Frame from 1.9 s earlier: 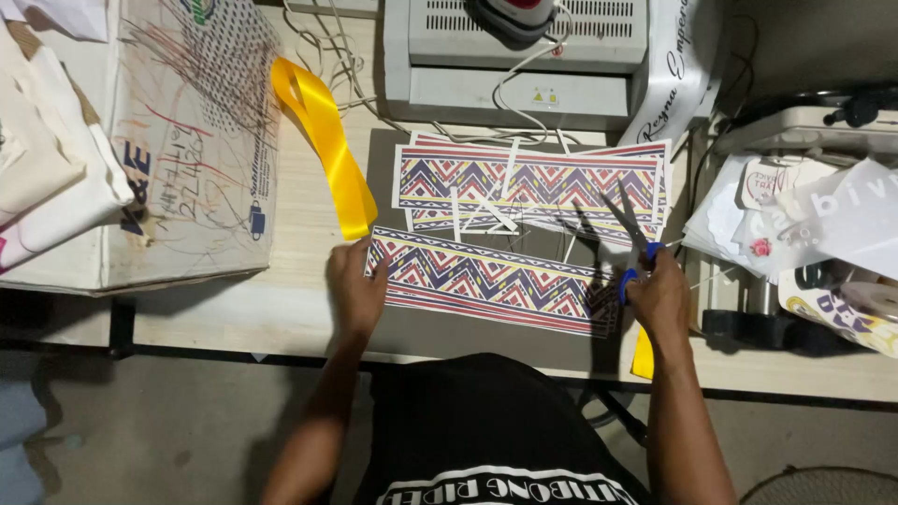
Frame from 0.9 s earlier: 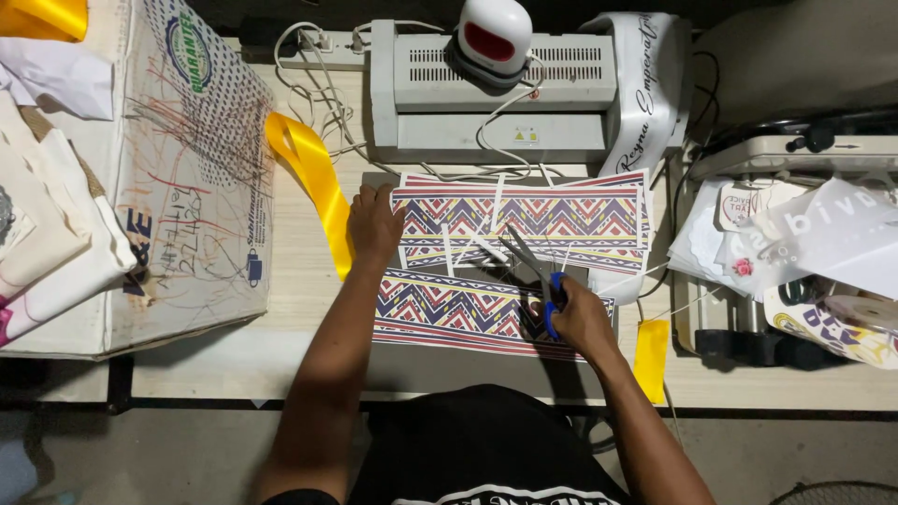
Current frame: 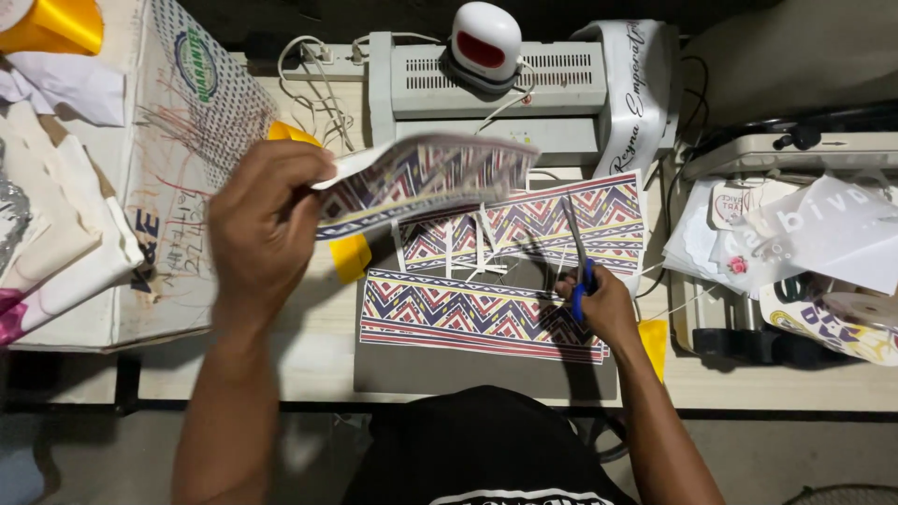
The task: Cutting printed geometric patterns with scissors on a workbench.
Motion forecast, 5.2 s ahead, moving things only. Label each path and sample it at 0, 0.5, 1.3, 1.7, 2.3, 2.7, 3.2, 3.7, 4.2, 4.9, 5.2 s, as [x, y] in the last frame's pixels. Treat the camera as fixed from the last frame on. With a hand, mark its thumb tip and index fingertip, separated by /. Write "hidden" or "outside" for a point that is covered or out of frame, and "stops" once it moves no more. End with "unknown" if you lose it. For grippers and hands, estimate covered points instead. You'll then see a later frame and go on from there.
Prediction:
blue-handled scissors: [581, 261] [619, 249] [608, 234] [594, 241] [542, 277] [519, 296] [522, 294] [521, 293] [520, 292] [529, 282] [529, 279]
geometric patterned paper strip: [418, 174] [431, 215] [476, 254] [468, 246] [446, 205] [448, 198] [447, 201] [448, 201] [445, 202] [451, 223] [451, 223]
left hand: [315, 188]/[325, 171] [259, 187]/[247, 187] [465, 322]/[475, 300] [518, 301]/[517, 261] [494, 236]/[488, 223] [495, 226]/[490, 212] [501, 233]/[501, 225] [497, 234]/[493, 222] [498, 237]/[493, 220] [509, 263]/[506, 250] [509, 266]/[504, 250]
right hand: [557, 285]/[572, 280] [592, 251]/[590, 243] [571, 251]/[577, 250] [551, 266]/[559, 258] [512, 320]/[512, 301] [495, 335]/[502, 327] [497, 331]/[501, 325] [500, 326]/[503, 333] [499, 331]/[503, 336] [502, 322]/[509, 327] [501, 318]/[509, 329]

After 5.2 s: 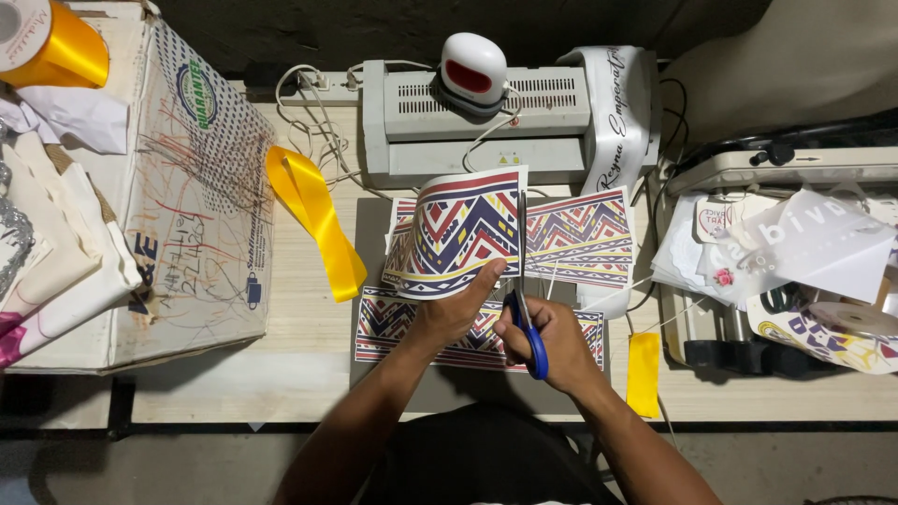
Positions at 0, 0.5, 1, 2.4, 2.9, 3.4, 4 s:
blue-handled scissors: [522, 288] [530, 283] [532, 281] [504, 310] [509, 307] [508, 304] [518, 298]
geometric patterned paper strip: [446, 236] [456, 244] [457, 244] [432, 195] [440, 200] [440, 201] [457, 206]
left hand: [501, 273]/[497, 258] [506, 280]/[502, 269] [507, 285]/[506, 271] [468, 237]/[470, 223] [474, 241]/[476, 227] [476, 243]/[475, 229] [486, 255]/[489, 242]
right hand: [496, 325]/[503, 337] [500, 321]/[509, 329] [503, 317]/[510, 327] [482, 352]/[490, 344] [485, 345]/[492, 341] [486, 337]/[494, 345] [490, 335]/[499, 341]

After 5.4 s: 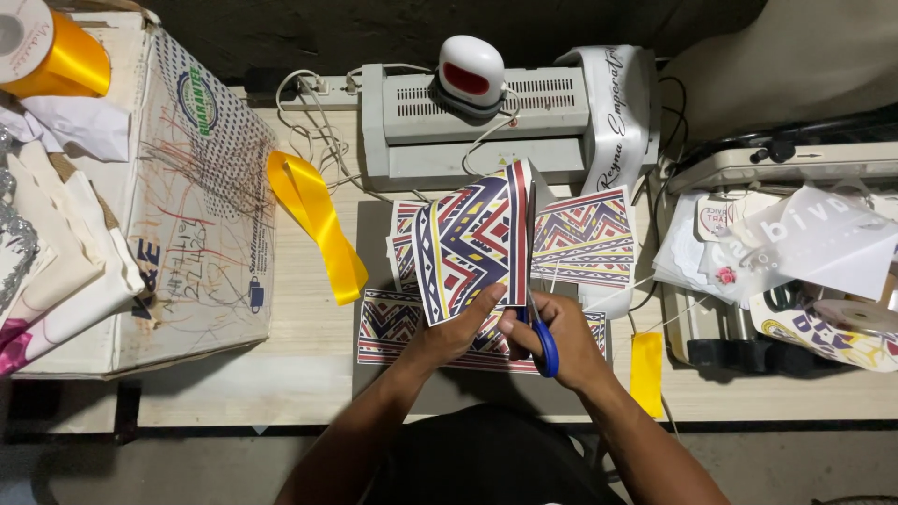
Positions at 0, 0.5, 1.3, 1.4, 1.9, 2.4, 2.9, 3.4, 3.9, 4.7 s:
blue-handled scissors: [533, 302] [533, 296] [542, 307] [543, 310] [540, 316] [538, 323] [534, 314] [547, 334] [546, 334] [546, 322]
geometric patterned paper strip: [471, 231] [472, 230] [472, 226] [475, 233] [472, 245] [472, 241] [469, 260] [476, 246] [473, 249] [480, 257]
left hand: [497, 292]/[502, 276] [434, 302]/[461, 267] [477, 255]/[461, 216] [477, 262]/[463, 227] [470, 280]/[463, 248] [467, 283]/[456, 247] [414, 198]/[443, 203] [471, 258]/[468, 238] [466, 262]/[457, 229] [475, 285]/[472, 255]
right hand: [500, 321]/[507, 330] [501, 323]/[505, 329] [506, 329]/[503, 318] [508, 336]/[505, 318] [507, 345]/[500, 314] [502, 343]/[499, 326] [509, 342]/[504, 313] [508, 352]/[504, 317] [504, 345]/[501, 317] [512, 344]/[503, 312]

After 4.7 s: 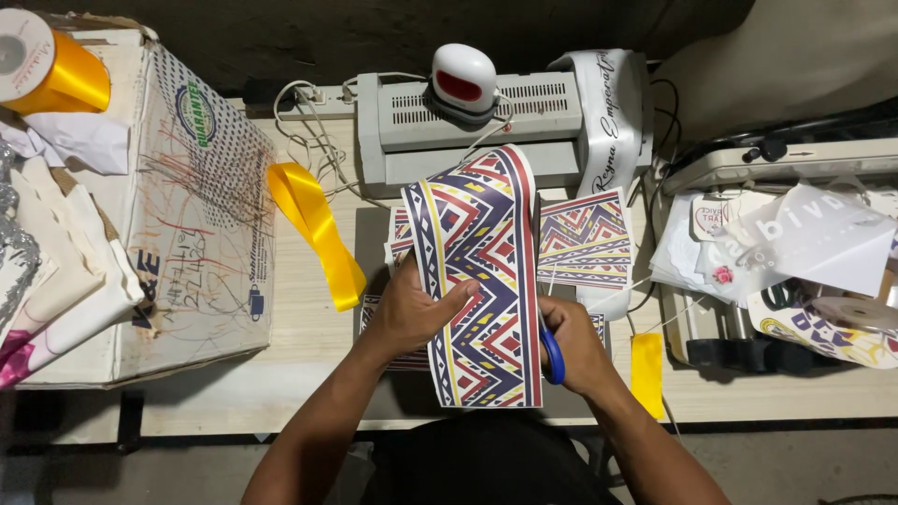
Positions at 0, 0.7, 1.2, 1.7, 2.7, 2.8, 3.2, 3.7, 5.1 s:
blue-handled scissors: [544, 323] [539, 330] [542, 352] [535, 346] [540, 334] [540, 334] [543, 342] [550, 349] [548, 341]
geometric patterned paper strip: [477, 260] [474, 279] [470, 260] [468, 279] [476, 277] [477, 277] [477, 270] [482, 254] [481, 258]
left hand: [473, 287]/[469, 257] [407, 214]/[450, 218] [460, 272]/[450, 236] [456, 289]/[449, 255] [467, 307]/[460, 274] [468, 308]/[464, 278] [451, 300]/[455, 273] [468, 260]/[456, 221] [470, 298]/[465, 257]
right hand: [511, 345]/[502, 313] [504, 349]/[502, 328] [507, 358]/[501, 338] [504, 367]/[494, 334] [508, 353]/[500, 325] [506, 351]/[499, 325] [507, 353]/[503, 329] [508, 358]/[506, 332] [506, 351]/[502, 318]

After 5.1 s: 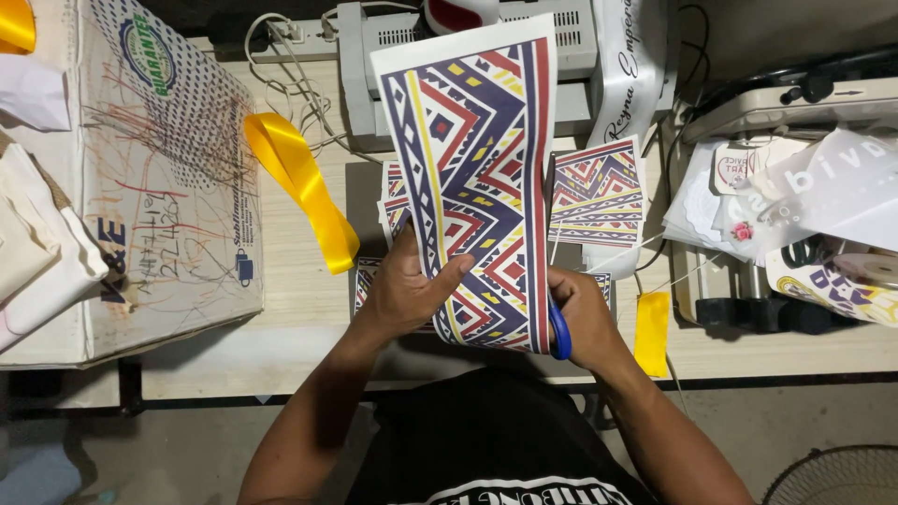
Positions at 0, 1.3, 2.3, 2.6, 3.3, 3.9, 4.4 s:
blue-handled scissors: [554, 306] [551, 293] [556, 276] [554, 276] [561, 264] [565, 246] [616, 224]
geometric patterned paper strip: [481, 217] [487, 232] [492, 245] [491, 247] [496, 252] [487, 246] [494, 237]
left hand: [469, 263]/[463, 217] [468, 219]/[463, 196] [475, 241]/[475, 223] [474, 243]/[471, 222] [482, 255]/[483, 233] [475, 241]/[460, 204] [480, 245]/[467, 159]
right hand: [509, 317]/[505, 281] [518, 328]/[507, 283] [513, 319]/[512, 284] [512, 320]/[511, 277] [516, 312]/[515, 273] [530, 285]/[524, 271] [566, 253]/[569, 244]

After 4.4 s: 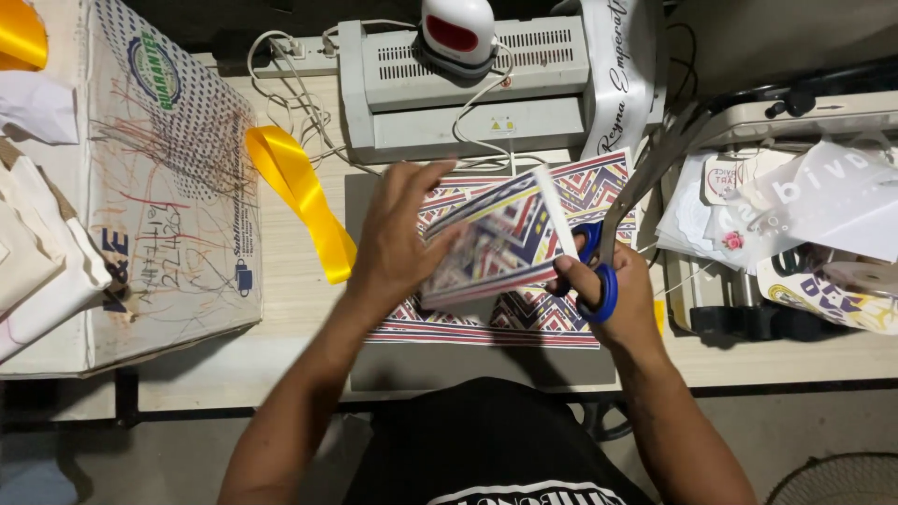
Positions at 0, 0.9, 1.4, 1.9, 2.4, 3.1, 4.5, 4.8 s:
blue-handled scissors: [610, 231] [543, 270] [512, 296] [515, 292] [514, 287] [526, 280] [561, 259] [593, 236]
geometric patterned paper strip: [491, 244] [449, 213] [439, 197] [446, 197] [446, 199] [456, 220] [457, 223] [468, 235]
left hand: [477, 252]/[465, 168] [484, 242]/[482, 230] [482, 233]/[484, 220] [488, 233]/[488, 218] [487, 233]/[489, 215] [502, 258]/[500, 239] [492, 272]/[498, 251] [484, 295]/[494, 275]
right hand: [561, 260]/[565, 251] [510, 309]/[509, 291] [487, 339]/[493, 326] [487, 333]/[495, 327] [488, 325]/[497, 333] [498, 324]/[504, 322] [525, 298]/[525, 292] [545, 264]/[543, 250]

